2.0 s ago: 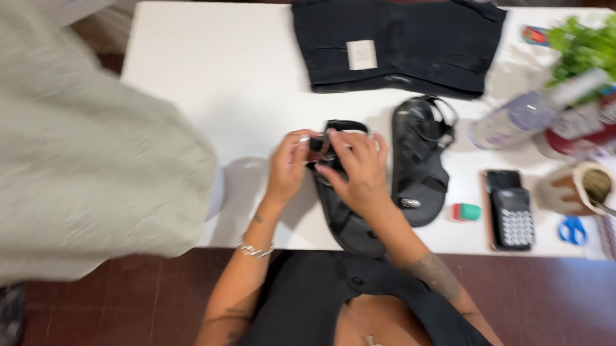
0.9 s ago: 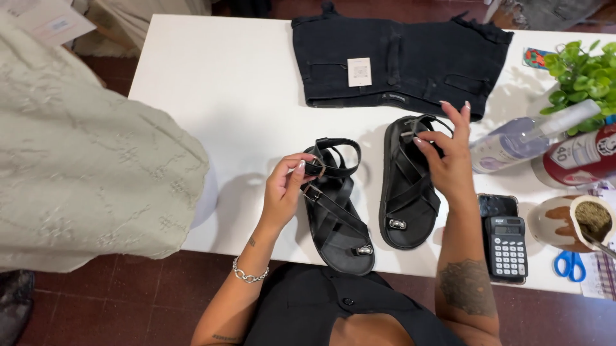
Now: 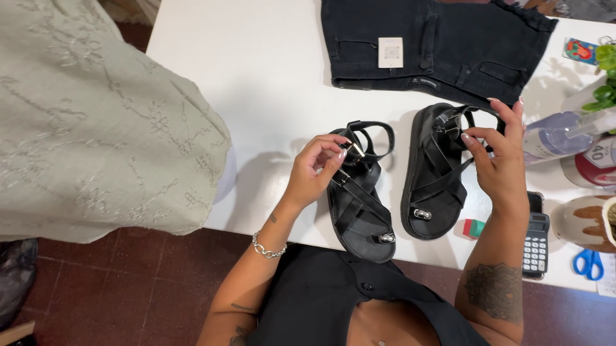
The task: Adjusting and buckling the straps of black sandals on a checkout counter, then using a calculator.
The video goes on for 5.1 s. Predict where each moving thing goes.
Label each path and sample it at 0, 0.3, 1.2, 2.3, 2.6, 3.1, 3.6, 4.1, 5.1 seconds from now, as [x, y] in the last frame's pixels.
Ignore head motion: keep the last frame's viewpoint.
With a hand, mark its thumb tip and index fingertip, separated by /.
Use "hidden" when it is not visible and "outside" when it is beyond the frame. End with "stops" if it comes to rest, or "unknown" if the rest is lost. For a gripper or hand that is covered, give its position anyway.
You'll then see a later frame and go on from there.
left hand: [342, 156]/[342, 153] [355, 133]/[352, 131] [426, 118]/[452, 102] [440, 117]/[436, 116] [443, 116]/[441, 114] [432, 109]/[428, 111] [429, 111]/[425, 113] [431, 119]/[427, 116] [429, 118]/[427, 118]
right hand: [468, 138]/[464, 138] [501, 110]/[494, 99] [467, 114]/[465, 105] [448, 122]/[454, 127] [450, 122]/[455, 137] [457, 141]/[462, 147] [427, 125]/[434, 135] [435, 127]/[451, 137] [434, 124]/[443, 133]

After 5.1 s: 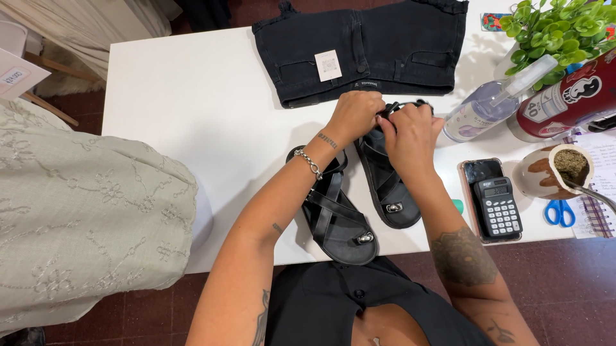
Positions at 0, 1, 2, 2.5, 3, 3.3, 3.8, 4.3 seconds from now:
left hand: [378, 115]/[376, 116] [372, 108]/[373, 113] [290, 150]/[294, 128] [273, 156]/[280, 145] [282, 168]/[284, 167] [278, 168]/[279, 168] [283, 174]/[291, 163] [326, 167]/[328, 154]
right hand: [381, 121]/[391, 127] [402, 105]/[400, 97] [319, 176]/[316, 166] [305, 172]/[309, 166] [283, 181]/[283, 158] [288, 168]/[288, 164] [302, 169]/[303, 160] [343, 159]/[341, 159]

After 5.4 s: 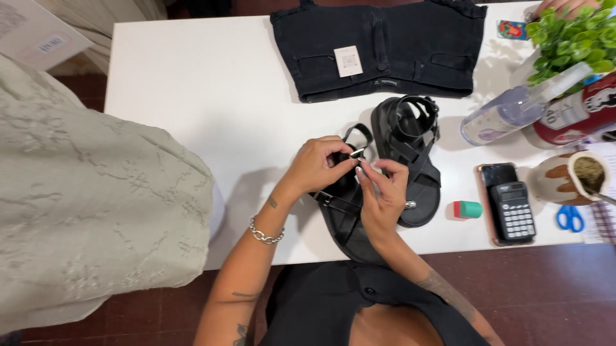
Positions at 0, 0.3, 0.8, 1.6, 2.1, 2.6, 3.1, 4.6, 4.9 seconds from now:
left hand: [354, 162]/[352, 157] [345, 163]/[352, 157] [332, 156]/[339, 141] [320, 166]/[324, 163] [324, 166]/[328, 171] [337, 166]/[341, 175] [338, 162]/[341, 173] [320, 161]/[321, 172] [312, 158]/[315, 171]
right hand: [360, 172]/[364, 163] [348, 170]/[349, 155] [348, 172]/[350, 140] [335, 174]/[335, 167] [332, 191]/[337, 177] [347, 176]/[353, 176] [352, 171]/[355, 172] [322, 184]/[328, 162] [319, 183]/[321, 167]

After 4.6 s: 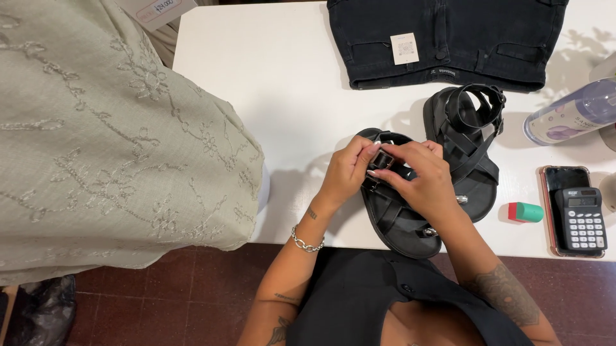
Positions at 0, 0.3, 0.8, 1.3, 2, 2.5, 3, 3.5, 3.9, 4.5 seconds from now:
black strappy sandal: [398, 200] [398, 201] [399, 201] [396, 200] [395, 201] [395, 200] [392, 196] [390, 198] [397, 188] [399, 185]
black strappy sandal: [464, 152] [464, 152] [464, 152] [464, 152] [464, 152] [464, 152] [464, 152] [464, 152] [464, 152] [457, 164]
left hand: [375, 145]/[374, 156] [366, 141]/[367, 156] [366, 145]/[366, 161] [358, 136]/[357, 154] [355, 131]/[359, 146] [355, 135]/[358, 148] [357, 134]/[352, 138] [369, 133]/[374, 130] [355, 134]/[336, 110] [352, 195]/[346, 175]
right hand: [375, 168]/[384, 146] [372, 167]/[377, 149] [371, 164]/[377, 150] [365, 163]/[369, 153] [362, 162]/[363, 153] [365, 158]/[366, 134] [391, 145]/[390, 127] [401, 131]/[394, 118] [523, 119]/[527, 112] [448, 204]/[488, 164]

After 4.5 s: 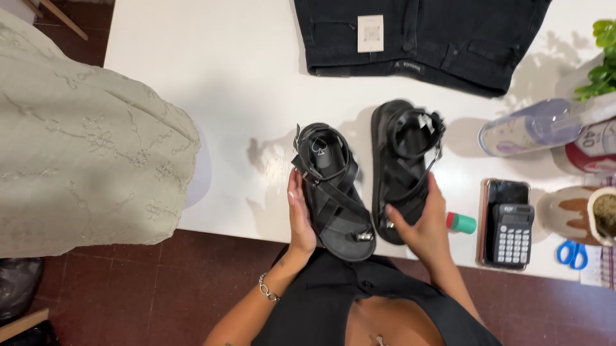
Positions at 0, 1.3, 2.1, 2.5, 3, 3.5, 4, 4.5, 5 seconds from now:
black strappy sandal: [333, 192] [347, 202] [331, 237] [346, 255] [352, 268] [350, 259] stops
black strappy sandal: [404, 170] [402, 191] [379, 209] [370, 200] [377, 215] [370, 203] stops
left hand: [289, 196]/[291, 171] [371, 135]/[360, 151] [338, 174]/[324, 194] [299, 187]/[306, 203] [318, 200]/[335, 203] [309, 187]/[309, 206] [306, 187]/[308, 207] [307, 188]/[310, 207] [317, 196]/[318, 200]
right hand: [388, 211]/[433, 174] [387, 273]/[396, 268] [380, 265]/[371, 251] [404, 276]/[409, 261] [383, 286]/[394, 298] [385, 286]/[381, 289] [385, 284]/[377, 288] [384, 284]/[376, 282] [496, 252]/[547, 255]

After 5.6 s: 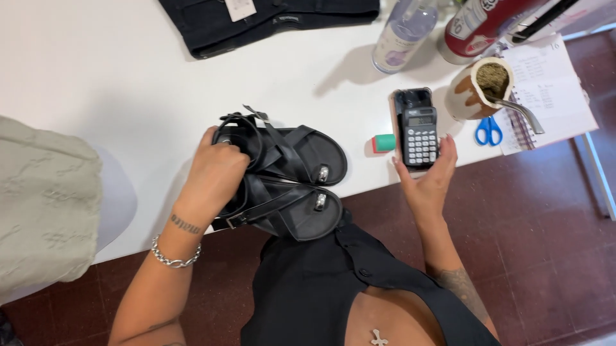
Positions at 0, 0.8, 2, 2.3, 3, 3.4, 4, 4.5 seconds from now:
right hand: [396, 160]/[441, 141] [425, 172]/[449, 169] [408, 181]/[427, 181] [430, 171]/[455, 171] [410, 174]/[431, 171] [412, 177]/[432, 176] [414, 155]/[440, 148] [408, 156]/[429, 158]

